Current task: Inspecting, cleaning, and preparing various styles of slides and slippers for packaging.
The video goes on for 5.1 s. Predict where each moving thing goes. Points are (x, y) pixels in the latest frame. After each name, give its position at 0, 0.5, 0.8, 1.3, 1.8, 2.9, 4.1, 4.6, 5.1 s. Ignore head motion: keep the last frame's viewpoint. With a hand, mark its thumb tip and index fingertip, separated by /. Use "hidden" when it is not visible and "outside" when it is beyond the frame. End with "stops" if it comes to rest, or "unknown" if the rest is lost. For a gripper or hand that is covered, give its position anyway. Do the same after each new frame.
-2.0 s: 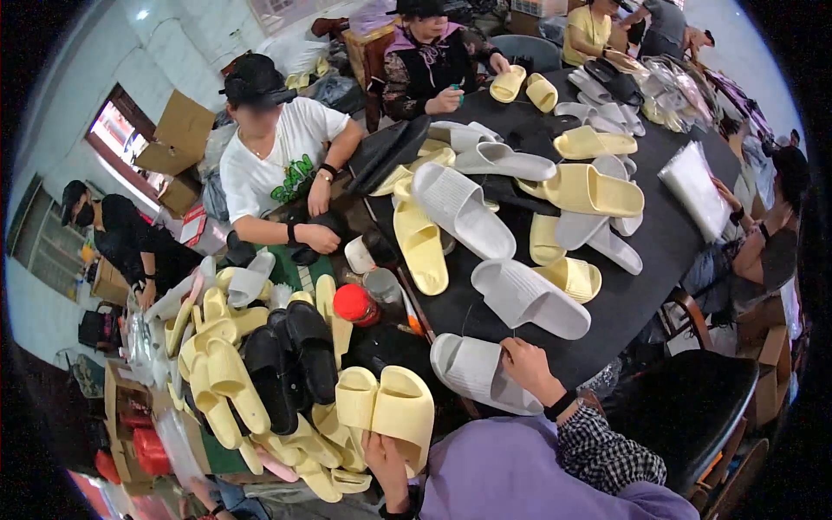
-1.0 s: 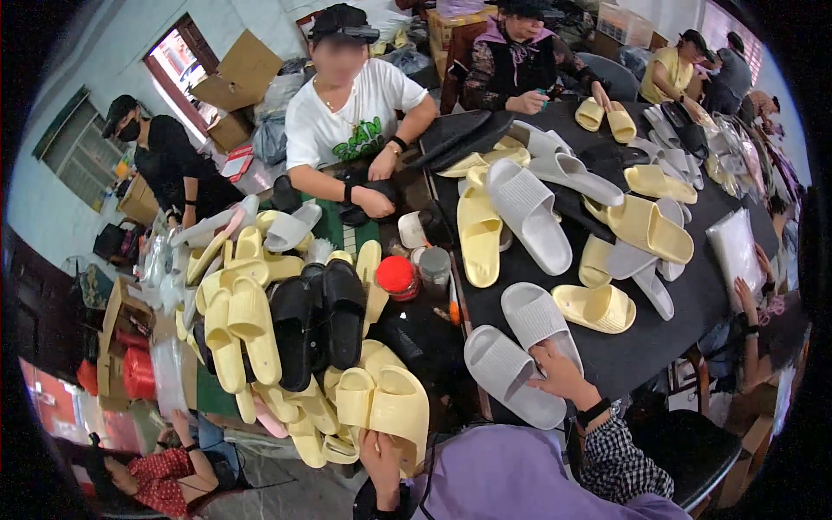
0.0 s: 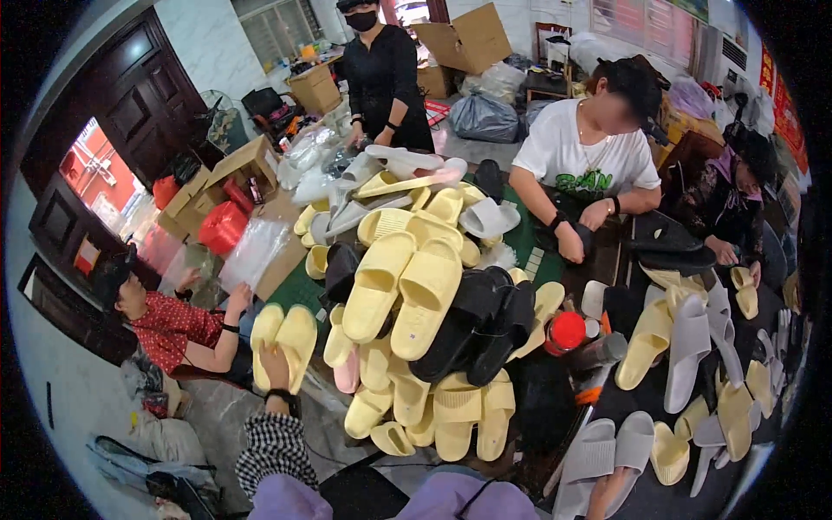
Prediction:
pair of pale yellow slides: (283, 346) (307, 316) (307, 316) (307, 316) (307, 316) hidden hidden hidden hidden
light gray ribbed slide: (585, 468) (580, 447) (592, 445) stops
left hand: (278, 349)/(276, 347) (409, 360)/(416, 347) (556, 469)/(571, 460) (579, 480)/(602, 456) (585, 471)/(606, 451) (582, 471)/(601, 450) (576, 479)/(594, 459) (568, 485)/(584, 469) (595, 489)/(627, 470)
right hand: (605, 477)/(621, 462) (594, 458)/(614, 452) (601, 492)/(614, 479) outside/(624, 516) outside outside outside outside (650, 518)/(648, 503)

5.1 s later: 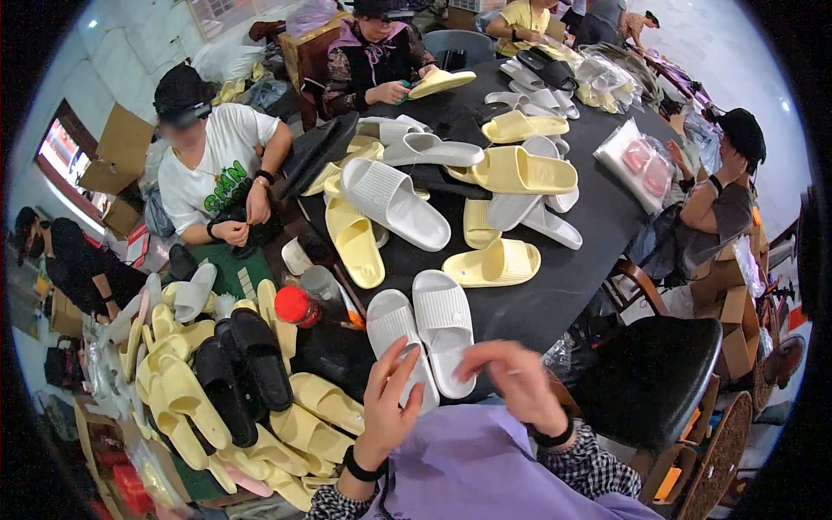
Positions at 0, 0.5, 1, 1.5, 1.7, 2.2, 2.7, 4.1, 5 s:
light gray ribbed slide: (397, 342) (397, 342) (397, 342) (396, 343) (398, 344) (398, 341) (403, 342) (412, 347) (409, 352)
light gray ribbed slide: (445, 331) (445, 331) (445, 331) (445, 329) (445, 329) (448, 326) (447, 329) (456, 345) (456, 345)
thin plastic tie: hidden (499, 368) (511, 340) (462, 349) (454, 338) (431, 310) (410, 281) (398, 290) (419, 304)
left hand: (420, 385)/(415, 350) (410, 404)/(410, 397) (426, 418)/(424, 413) (431, 383)/(407, 357) (444, 382)/(408, 346) (443, 354)/(418, 345) (439, 345)/(424, 343) (450, 349)/(437, 361) (410, 324)/(408, 310)
right hand: (492, 361)/(468, 354) (516, 364)/(493, 361) (503, 349)/(494, 346) (463, 361)/(464, 357) (452, 355)/(450, 341) (434, 333)/(438, 331) (441, 351)/(439, 335) (407, 296)/(403, 293) (426, 302)/(421, 304)

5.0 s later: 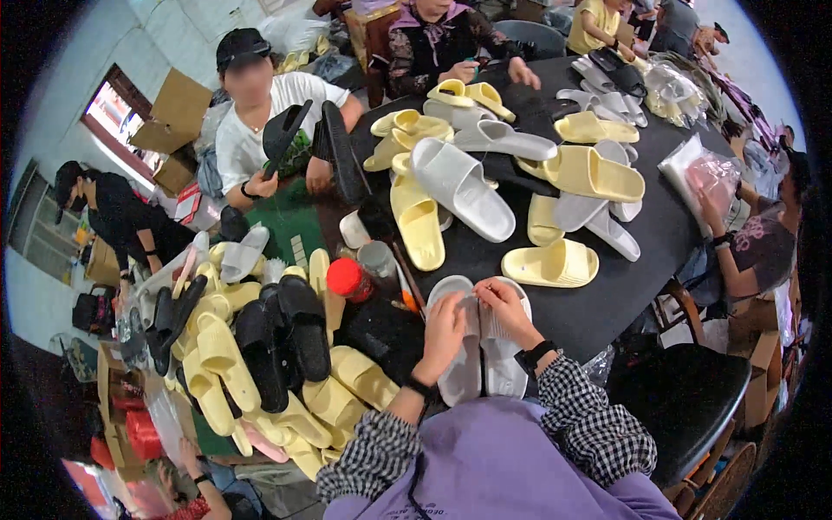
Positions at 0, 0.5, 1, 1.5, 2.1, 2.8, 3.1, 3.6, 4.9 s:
thin plastic tie: (473, 291) (469, 281) (475, 286) (475, 285) (475, 284) (471, 288) (471, 286) (463, 270) hidden
left hand: (462, 311)/(462, 296) (466, 286)/(465, 284) (473, 289)/(471, 288) (469, 290)/(469, 288) (469, 291)/(468, 288) (468, 292)/(469, 289) (468, 291)/(467, 289) (466, 294)/(462, 281) (487, 364)/(488, 338)
right hand: (481, 290)/(475, 292) (482, 281)/(475, 279) (483, 287)/(476, 277) (484, 287)/(476, 284) (487, 284)/(476, 279) (479, 291)/(471, 290) (486, 284)/(478, 286) (493, 275)/(484, 272) (575, 257)/(583, 259)

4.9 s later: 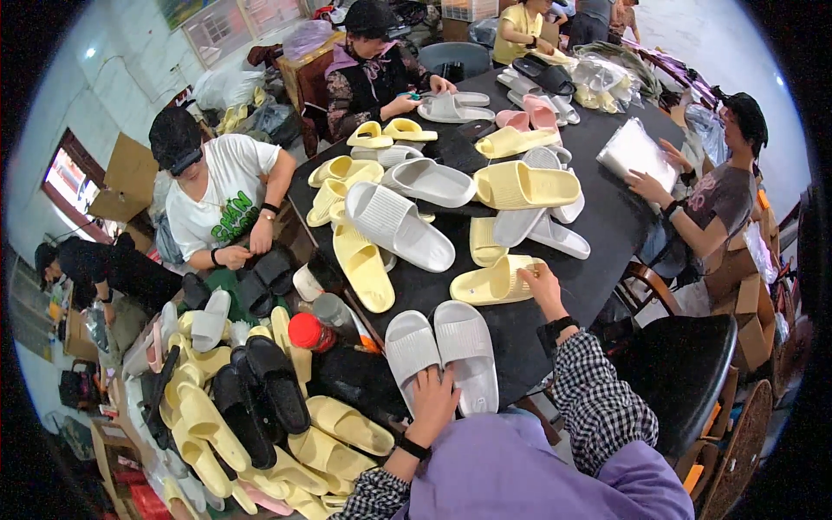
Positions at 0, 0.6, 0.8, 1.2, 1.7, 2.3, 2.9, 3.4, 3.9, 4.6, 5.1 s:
light gray ribbed slide: (415, 363) (336, 366) (320, 379) (334, 385) (334, 400) (349, 416) (349, 411) (351, 410) (334, 415) outside outside
light gray ribbed slide: (467, 356) (407, 371) (393, 386) (405, 400) (400, 414) (404, 418) (403, 410) (405, 411) (390, 415) outside (212, 517)
yellow ribbed slide: (499, 282) (513, 354) (494, 359) (480, 325) (481, 323) (476, 325) (471, 360) (462, 353) (449, 358) (442, 364) (442, 364)
yellow ribbed slide: (486, 240) (486, 240) (486, 240) (486, 240) (515, 292) (509, 352) (490, 322) (488, 325) (479, 334) stops
left hand: (456, 391)/(451, 367) (406, 420)/(390, 402) (383, 433)/(368, 413) (385, 439)/(375, 424) (379, 454)/(370, 437) (395, 456)/(384, 447) (393, 450)/(382, 440) (393, 448)/(382, 437) (379, 455)/(368, 447) outside outside
right hand: (524, 271)/(533, 270) (556, 345)/(553, 349) (539, 369)/(535, 372) (514, 357)/(508, 346) (527, 317)/(494, 287) (503, 342)/(498, 336) (499, 362)/(497, 321) (480, 338)/(482, 330) (473, 352)/(480, 334) (479, 343)/(485, 325) (489, 340)/(496, 326)

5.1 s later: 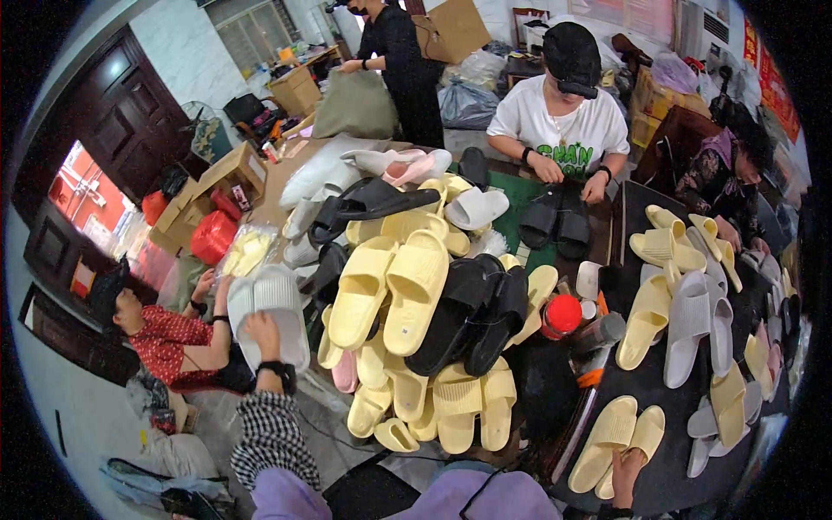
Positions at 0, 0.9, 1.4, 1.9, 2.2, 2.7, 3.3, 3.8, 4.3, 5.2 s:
yellow ribbed slide: (634, 448) (653, 466) stops
thin plastic tie: hidden hidden hidden hidden hidden hidden outside hidden hidden (651, 499)
left hand: (268, 315)/(263, 312) (558, 433)/(571, 421) (595, 474)/(616, 448) (591, 474)/(612, 449) (586, 471)/(611, 447) (582, 474)/(607, 452) (575, 476)/(594, 460) (600, 465)/(626, 442) (580, 500)/(602, 491) (561, 473)/(569, 470)
right hand: (617, 456)/(630, 454) (648, 484)/(650, 474) outside outside outside outside outside (624, 482)/(626, 471) (601, 502)/(595, 495) (645, 505)/(649, 498)

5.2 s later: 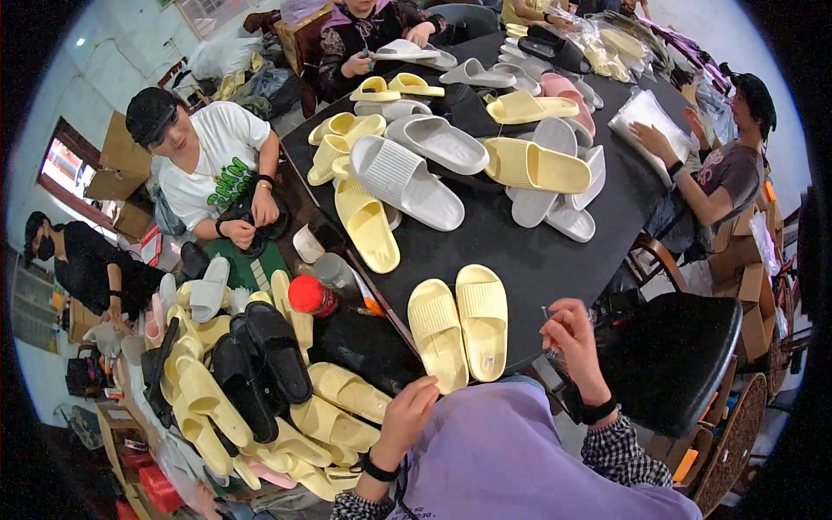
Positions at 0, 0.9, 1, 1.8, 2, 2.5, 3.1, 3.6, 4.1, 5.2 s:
thin plastic tie: (546, 316) hidden hidden hidden hidden (429, 275) (436, 277) (422, 278) (444, 282) (443, 291)
left hand: (432, 394)/(434, 386) (396, 398)/(385, 394) (395, 398)/(383, 393) (472, 359)/(449, 331) (479, 353)/(452, 324) (467, 341)/(452, 331) (469, 335)/(454, 347) (471, 331)/(456, 345) (458, 345)/(451, 330) (438, 296)/(438, 293)
right hand: (549, 325)/(544, 317) (486, 347)/(487, 319) (487, 347)/(488, 319) (476, 337)/(476, 318) (466, 325)/(468, 317) (468, 328)/(470, 317) (468, 304)/(469, 301) (422, 280)/(426, 274) (448, 273)/(447, 272) (451, 287)/(444, 282)

